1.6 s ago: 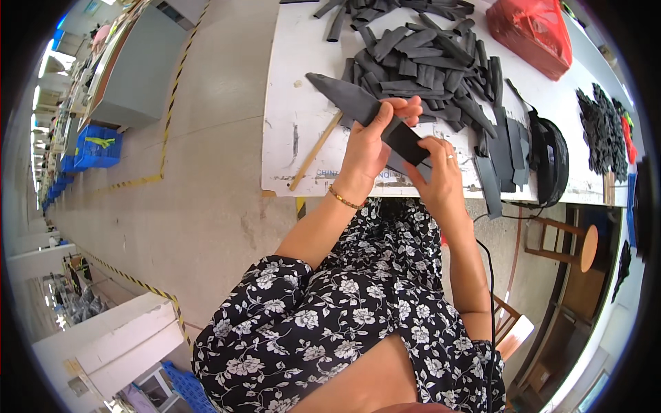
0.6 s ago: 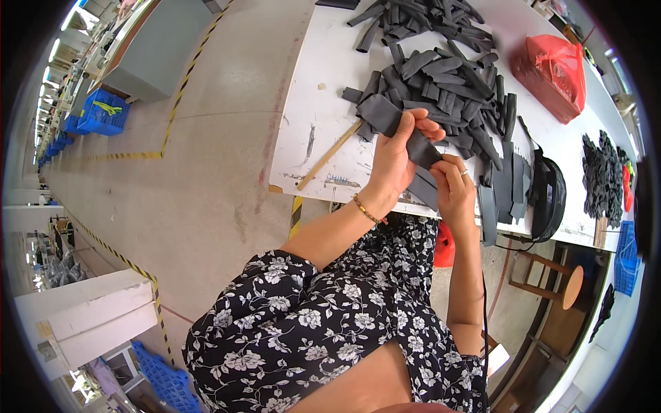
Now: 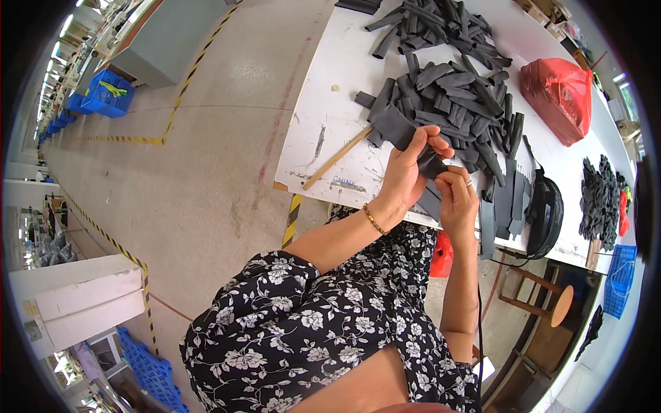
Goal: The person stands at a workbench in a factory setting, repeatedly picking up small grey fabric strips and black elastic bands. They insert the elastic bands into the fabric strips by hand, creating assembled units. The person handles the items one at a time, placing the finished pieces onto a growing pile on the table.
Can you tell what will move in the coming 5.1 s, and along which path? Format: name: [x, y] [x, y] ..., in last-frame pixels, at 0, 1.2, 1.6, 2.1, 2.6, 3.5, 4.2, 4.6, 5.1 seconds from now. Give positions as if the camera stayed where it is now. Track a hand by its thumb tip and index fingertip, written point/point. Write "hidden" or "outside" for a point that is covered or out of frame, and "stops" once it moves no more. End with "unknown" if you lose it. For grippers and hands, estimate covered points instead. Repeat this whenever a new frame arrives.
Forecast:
grey fabric sleeve: [409, 140] [401, 140] [399, 127] [401, 134] [402, 152] [427, 181] stops
grey fabric sleeve: hidden hidden hidden hidden [423, 133] [410, 132] [408, 117] [401, 126] [402, 126]
black elastic band: [486, 227] [486, 227] [486, 227] [486, 227] [486, 227] [487, 219] [484, 215] [462, 176] [449, 176]
left hand: [419, 129]/[434, 131] [409, 127]/[427, 128] [391, 108]/[415, 104] [392, 113]/[417, 110] [374, 123]/[381, 121] [402, 121]/[395, 122] [401, 119]/[399, 117] [403, 122]/[405, 125] [406, 120]/[406, 121]
right hand: [440, 180]/[442, 177] [428, 177]/[433, 174] [467, 173]/[465, 168] [434, 169]/[437, 165] [434, 188]/[434, 174] [473, 213]/[486, 212] [478, 214]/[479, 211] [447, 182]/[466, 175] [443, 188]/[451, 168]

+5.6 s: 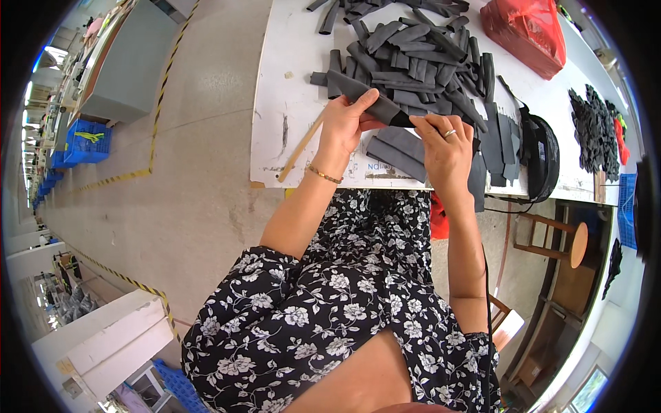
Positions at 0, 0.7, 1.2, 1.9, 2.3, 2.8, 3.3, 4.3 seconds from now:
grey fabric sleeve: [364, 97] [354, 96] [348, 97] [353, 104] [353, 103] [356, 101] [353, 121] [399, 119]
black elastic band: [411, 123] [394, 143] [385, 132] hidden hidden hidden hidden hidden
left hand: [375, 91]/[373, 95] [385, 100]/[403, 103] [378, 99]/[395, 98] [362, 89]/[376, 81] [360, 88]/[377, 82] [347, 91]/[371, 67] [324, 110]/[328, 102] [378, 85]/[391, 85]
right hand: [421, 133]/[416, 118] [390, 148]/[398, 129] [391, 145]/[397, 131] [403, 136]/[405, 131] [401, 134]/[405, 129] [414, 117]/[407, 113] [398, 148]/[404, 135] [414, 122]/[414, 115]

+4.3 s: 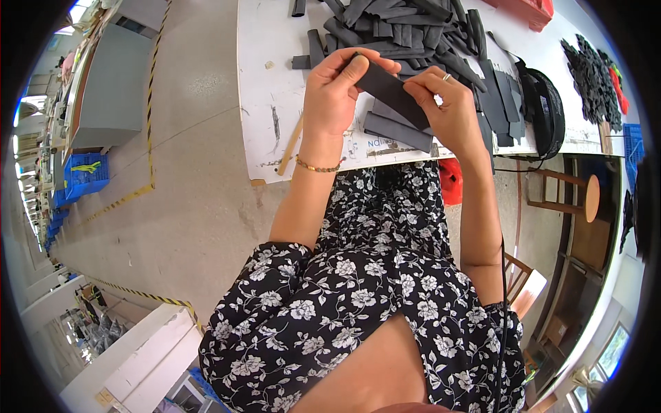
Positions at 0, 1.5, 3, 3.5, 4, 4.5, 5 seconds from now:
grey fabric sleeve: [390, 92] [395, 123] [395, 123] hidden hidden hidden hidden
grey fabric sleeve: hidden [348, 67] [350, 77] [331, 46] [323, 59] [310, 74] [319, 81]
black elastic band: [485, 139] [485, 139] [412, 87] [394, 110] [394, 108] [377, 99] [376, 98]
left hand: [362, 58]/[376, 56] [343, 64]/[352, 64] [357, 73]/[361, 63] [357, 66]/[373, 52] [356, 62]/[371, 54] [339, 66]/[361, 73] [343, 71]/[366, 75]
right hand: [408, 91]/[407, 85] [424, 105]/[415, 85] [418, 97]/[414, 84] [395, 116]/[402, 87] [400, 132]/[408, 116] [389, 124]/[392, 114] [384, 117]/[386, 107]

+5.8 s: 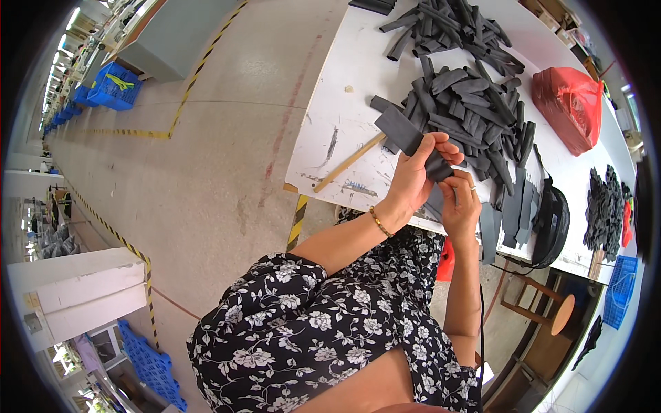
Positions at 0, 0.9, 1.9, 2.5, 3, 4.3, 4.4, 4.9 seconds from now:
grey fabric sleeve: [414, 142] [417, 142] [450, 174] [438, 196] [436, 202] [438, 210] stops
black elastic band: [490, 231] [490, 231] [490, 231] [490, 231] [490, 231] [486, 195] [479, 192] [467, 183]
left hand: [428, 134]/[443, 138] [429, 132]/[447, 136] [392, 132]/[398, 127] [415, 179]/[421, 161] [412, 204]/[425, 185] [417, 132]/[418, 130] [422, 129]/[425, 127] [431, 133]/[437, 130]
right hand: [444, 183]/[449, 180] [444, 180]/[449, 179] [472, 197]/[470, 198] [440, 209]/[454, 196] [443, 204]/[459, 192] [489, 205]/[500, 195] [475, 202]/[491, 191] [467, 196]/[476, 180]

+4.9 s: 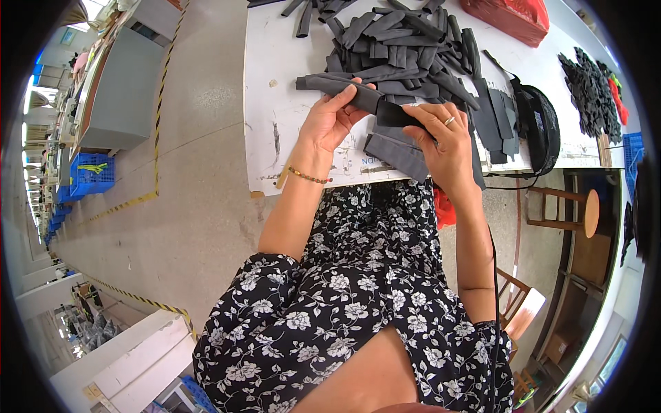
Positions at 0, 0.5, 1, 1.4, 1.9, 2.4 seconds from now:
grey fabric sleeve: [345, 92] [350, 90] [355, 89] [323, 83] [335, 92] [344, 94]
black elastic band: [405, 116] [408, 107] [411, 109] [387, 126] [384, 121] [396, 120]
left hand: [350, 86]/[358, 80] [362, 89]/[367, 77] [372, 93]/[370, 75] [370, 86]/[385, 83] [360, 89]/[378, 88] [334, 75]/[354, 67]
right hand: [410, 129]/[410, 109] [414, 120]/[412, 105] [419, 119]/[414, 103] [387, 142]/[395, 116] [388, 139]/[394, 124] [400, 134]/[405, 130]

